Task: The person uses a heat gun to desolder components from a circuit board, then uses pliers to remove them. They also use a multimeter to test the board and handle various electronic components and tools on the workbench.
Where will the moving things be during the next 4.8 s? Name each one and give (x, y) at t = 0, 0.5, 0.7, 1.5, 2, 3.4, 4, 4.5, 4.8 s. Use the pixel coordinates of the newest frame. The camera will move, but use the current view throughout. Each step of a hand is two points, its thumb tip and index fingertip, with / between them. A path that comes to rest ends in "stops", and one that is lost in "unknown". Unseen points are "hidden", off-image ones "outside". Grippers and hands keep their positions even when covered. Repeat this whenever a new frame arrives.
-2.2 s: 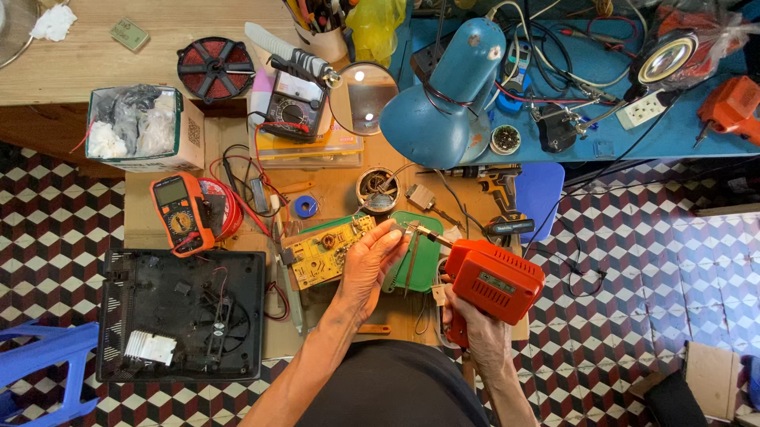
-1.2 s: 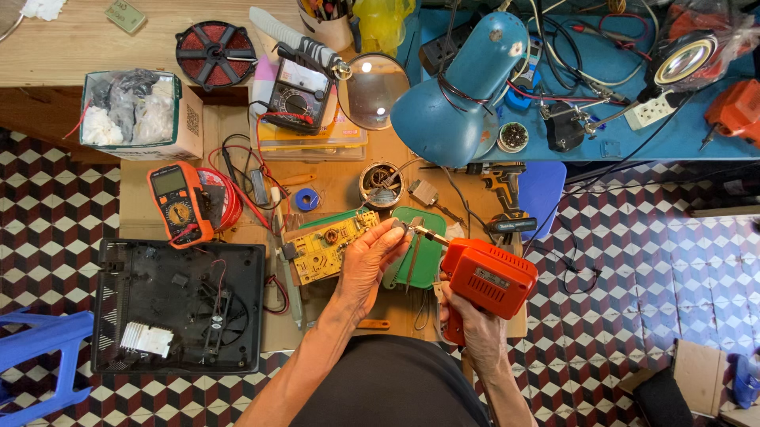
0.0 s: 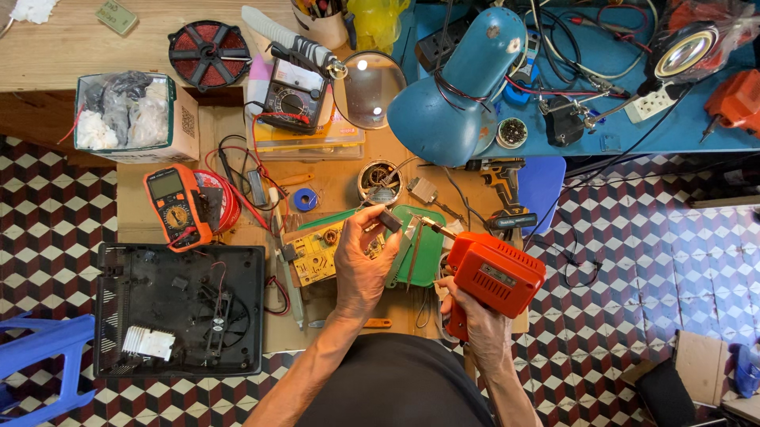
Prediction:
red soldering gun: (494, 274) (492, 272) (486, 271) (480, 271) (489, 269) (481, 269) stops
left hand: (399, 233)/(382, 210) (399, 236)/(382, 211) (403, 241)/(389, 215) (401, 239)/(386, 216) (401, 236)/(386, 215) (372, 219)/(378, 210) stops
right hand: (453, 289)/(447, 281) (451, 286)/(450, 274) (446, 284)/(446, 277) (441, 285)/(441, 277) (449, 281)/(449, 274) (441, 281)/(440, 278) stops

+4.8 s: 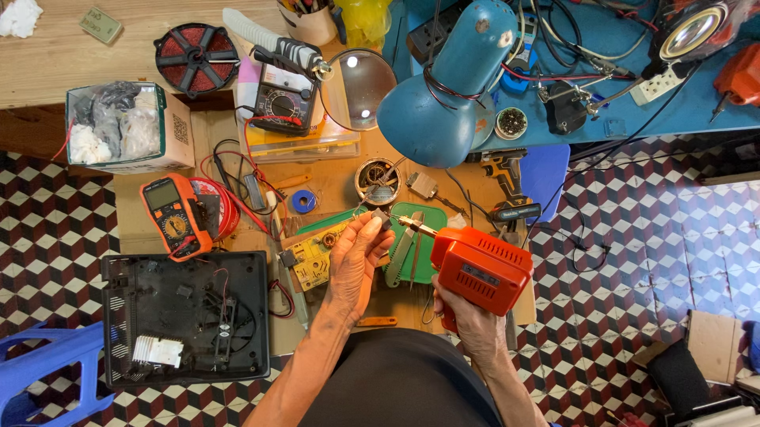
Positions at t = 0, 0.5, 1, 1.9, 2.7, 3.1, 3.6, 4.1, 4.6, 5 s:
red soldering gun: (481, 270) (478, 268) (476, 267) (488, 271) (452, 275) (439, 239) (436, 236) (434, 230) (444, 237) (444, 237)
small black block capacitor: (382, 221) (382, 221) (383, 224) (384, 226) (359, 235) (336, 235) (340, 242) (345, 246) (342, 247) (353, 257)
left hand: (371, 226)/(378, 217) (370, 226)/(378, 217) (373, 227)/(380, 220) (365, 222)/(375, 222) (346, 240)/(355, 230) (329, 244)/(331, 224) (334, 254)/(331, 228) (339, 259)/(337, 234) (338, 260)/(335, 234) (350, 270)/(345, 245)
right hand: (440, 285)/(441, 280) (438, 285)/(437, 279) (437, 285)/(437, 280) (471, 292)/(457, 276) (463, 292)/(479, 271) (459, 254)/(460, 230) (459, 247)/(454, 219) (456, 237)/(438, 204) (478, 264)/(478, 257) (455, 323)/(460, 313)

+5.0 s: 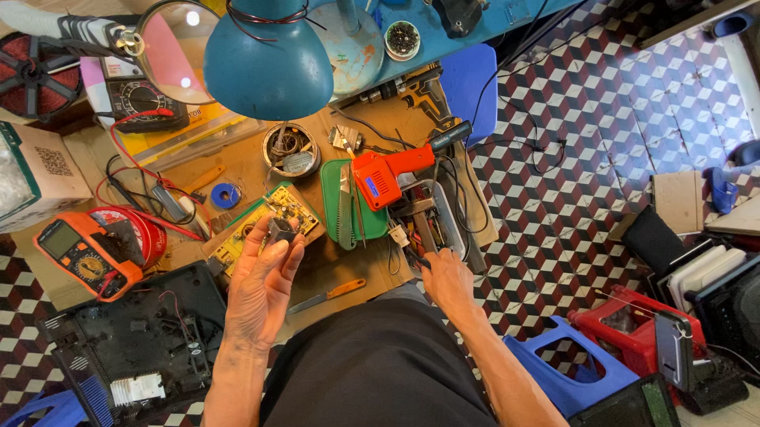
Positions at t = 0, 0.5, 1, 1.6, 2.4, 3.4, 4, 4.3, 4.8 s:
small black block capacitor: (281, 230) (306, 247) (319, 253) (324, 246) (301, 211) (272, 180) (278, 180) (279, 180) (287, 177)
red and black handled pliers: hidden hidden (428, 250) (408, 235) (452, 240) (319, 252) (321, 231) (328, 228) (324, 223)
wooden-handled hammer: (429, 243) (441, 259) (448, 231) (447, 246) stops
left hand: (279, 245)/(272, 218) (302, 262)/(299, 233) (318, 266)/(316, 237) (320, 262)/(318, 231) (292, 219)/(294, 196) (250, 188)/(264, 168) (255, 193)/(275, 162) (256, 191)/(274, 163) (265, 188)/(281, 159)
right hand: (425, 268)/(429, 257) (427, 255)/(439, 252) (441, 235)/(445, 215) (418, 246)/(421, 237) (468, 253)/(454, 232) (325, 245)/(309, 260) (327, 234)/(314, 257) (329, 234)/(314, 250) (326, 227)/(308, 244)

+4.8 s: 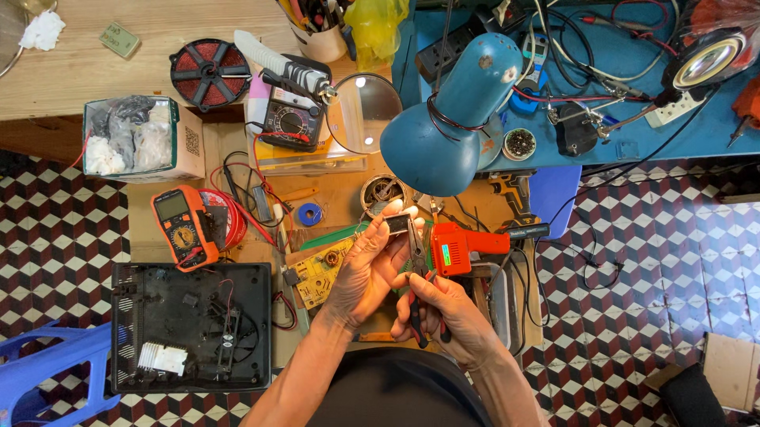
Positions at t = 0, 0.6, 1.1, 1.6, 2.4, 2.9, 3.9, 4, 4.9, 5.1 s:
left hand: (379, 228)/(395, 206) (382, 228)/(401, 208) (384, 229)/(400, 206) (374, 224)/(384, 209) (384, 228)/(388, 210) (401, 238)/(392, 205) (395, 229)/(388, 208) (396, 230)/(392, 207) (380, 220)/(406, 201) (374, 221)/(399, 206)
right hand: (420, 275)/(397, 285) (421, 276)/(405, 291) (425, 276)/(408, 292) (405, 278)/(396, 290) (410, 272)/(412, 267) (422, 276)/(432, 259) (423, 274)/(405, 282) (423, 272)/(402, 282) (416, 276)/(397, 299) (414, 272)/(402, 307)

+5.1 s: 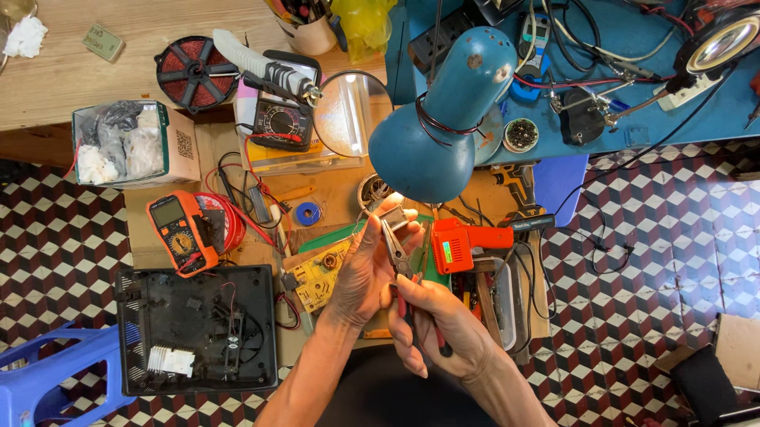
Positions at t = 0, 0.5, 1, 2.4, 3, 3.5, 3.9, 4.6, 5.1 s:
small black block capacitor: (394, 218) (399, 231) (389, 239) (398, 237) (331, 296) (286, 336) (273, 286) (281, 266) (277, 260)
red and black handled pliers: (403, 268) (413, 272) (461, 265) (481, 290) (489, 291) (494, 291) stops
yellow circuit board: (325, 273) (325, 273) (325, 273) (325, 273) (325, 273) (326, 276) (334, 271) (347, 268) (353, 261)
left hand: (368, 221)/(395, 204) (381, 211)/(419, 233) (372, 215)/(396, 244) (376, 219)/(406, 233) (316, 320)/(328, 312) (268, 337)/(283, 329) (284, 292)/(269, 273) (290, 278)/(270, 244) (288, 270)/(272, 242)
right hand: (410, 273)/(399, 309) (410, 281)/(397, 300) (450, 280)/(445, 300) (474, 303)/(487, 314) (426, 293)/(428, 273) (349, 296)/(322, 245) (359, 291)/(362, 279) (367, 335)/(375, 327) (365, 337)/(373, 329)

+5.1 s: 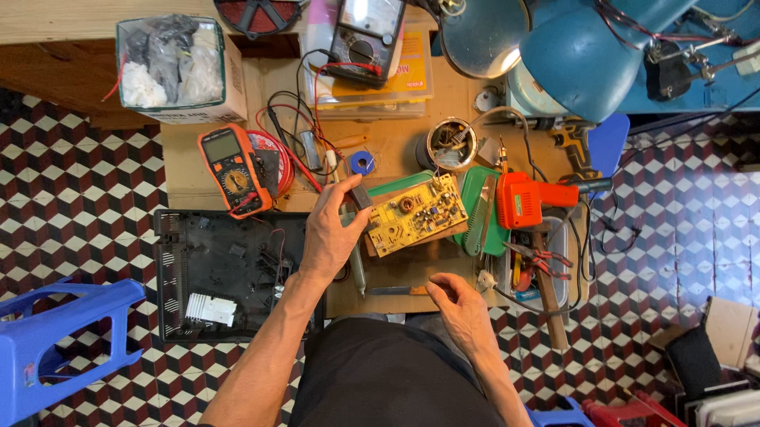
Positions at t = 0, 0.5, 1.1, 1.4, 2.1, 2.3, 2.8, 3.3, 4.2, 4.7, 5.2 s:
small black block capacitor: (360, 198) hidden hidden hidden hidden hidden hidden hidden hidden hidden (233, 231)
orange digital multimeter: (234, 171) (234, 171) (218, 175) (226, 174) (228, 167) (232, 168) (244, 160) stops
red and black multimeter probes: (308, 174) (308, 174) (308, 174) (308, 174) (308, 174) (308, 174) (308, 174) (308, 174) (308, 192) (328, 193) (297, 177)
left hand: (369, 211)/(359, 178) (271, 246)/(278, 234) (209, 200)/(219, 206) (222, 201)/(229, 212) (218, 201)/(230, 212) (221, 205)/(231, 210) (220, 210)/(222, 210) (239, 203)/(247, 209) (313, 248)/(277, 225) (298, 201)/(311, 208) (206, 203)/(244, 192)
right hand: (433, 289)/(434, 283) (349, 251)/(352, 258) (198, 190)/(210, 185) (206, 182)/(220, 178) (205, 179)/(212, 172) (214, 181)/(213, 175) (263, 239)/(271, 235) (269, 228)/(275, 198) (242, 172)/(245, 158) (286, 147)/(290, 154) (298, 150)/(264, 187)

